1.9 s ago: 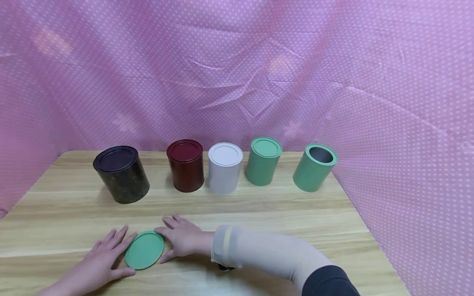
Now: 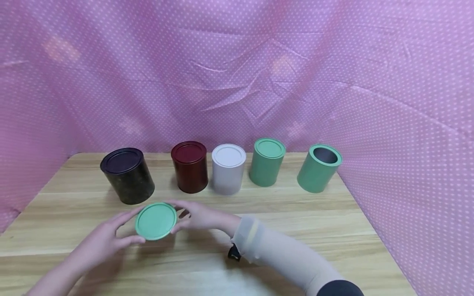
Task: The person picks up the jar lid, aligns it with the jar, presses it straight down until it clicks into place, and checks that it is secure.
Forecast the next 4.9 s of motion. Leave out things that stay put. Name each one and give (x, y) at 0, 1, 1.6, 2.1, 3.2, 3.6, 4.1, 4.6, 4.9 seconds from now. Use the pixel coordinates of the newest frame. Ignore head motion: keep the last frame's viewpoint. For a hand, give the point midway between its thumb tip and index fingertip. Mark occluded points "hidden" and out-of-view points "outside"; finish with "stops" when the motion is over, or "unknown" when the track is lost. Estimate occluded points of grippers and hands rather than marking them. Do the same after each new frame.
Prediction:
round green jar lid: (156, 221) (188, 200) (227, 193) (265, 182) (323, 163) (333, 155) (329, 149) (329, 151) (328, 153)
left hand: (143, 222) (173, 200) (213, 191) (251, 178) (309, 159) (318, 151) (314, 146) stops
right hand: (163, 216) (195, 197) (233, 190) (271, 181) (329, 164) (338, 157) (335, 150) (334, 153) (332, 154)

